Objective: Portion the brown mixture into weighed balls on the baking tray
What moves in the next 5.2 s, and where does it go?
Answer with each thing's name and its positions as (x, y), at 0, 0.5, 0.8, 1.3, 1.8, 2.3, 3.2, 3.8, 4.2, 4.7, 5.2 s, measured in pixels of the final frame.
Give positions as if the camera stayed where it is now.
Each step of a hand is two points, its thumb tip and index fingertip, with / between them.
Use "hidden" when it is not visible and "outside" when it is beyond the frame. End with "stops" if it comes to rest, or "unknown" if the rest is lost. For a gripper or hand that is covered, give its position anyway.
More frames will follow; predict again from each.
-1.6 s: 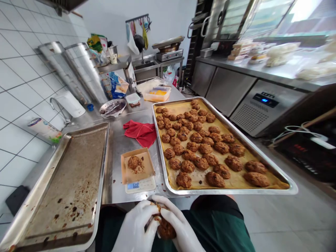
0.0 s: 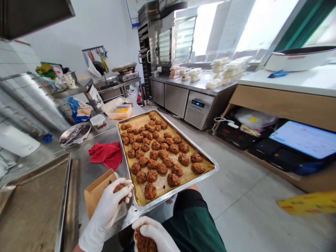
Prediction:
lump of brown mixture: (145, 241) (163, 227) (174, 218) (121, 227) (123, 230) (130, 233) (137, 228) (125, 234) (131, 234) (135, 236) (134, 232)
brown mixture ball: hidden hidden hidden hidden hidden (117, 236) (101, 189) (101, 189) (101, 189) (104, 189) (101, 195)
left hand: (131, 186)/(131, 184) (153, 127)/(152, 124) (175, 217)/(172, 196) (127, 223)/(119, 206) (117, 221)/(117, 228) (123, 225)/(122, 219) (124, 236)/(122, 220) (124, 241)/(131, 235) (97, 195)/(100, 189) (98, 191)/(102, 191) (102, 202)/(105, 195)

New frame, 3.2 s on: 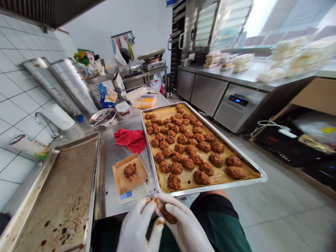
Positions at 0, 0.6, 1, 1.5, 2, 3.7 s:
lump of brown mixture: (168, 213) (154, 214) (160, 217) (164, 219) (164, 216) (170, 219)
left hand: (154, 216)/(152, 201) (152, 220)/(160, 217) (127, 174)/(130, 170) (126, 171)/(129, 171) (133, 180)/(136, 175) unknown
right hand: (167, 203)/(160, 194) (155, 211)/(147, 200) (159, 208)/(151, 204) (161, 208)/(154, 209) (164, 204)/(155, 205) (171, 199)/(166, 211)

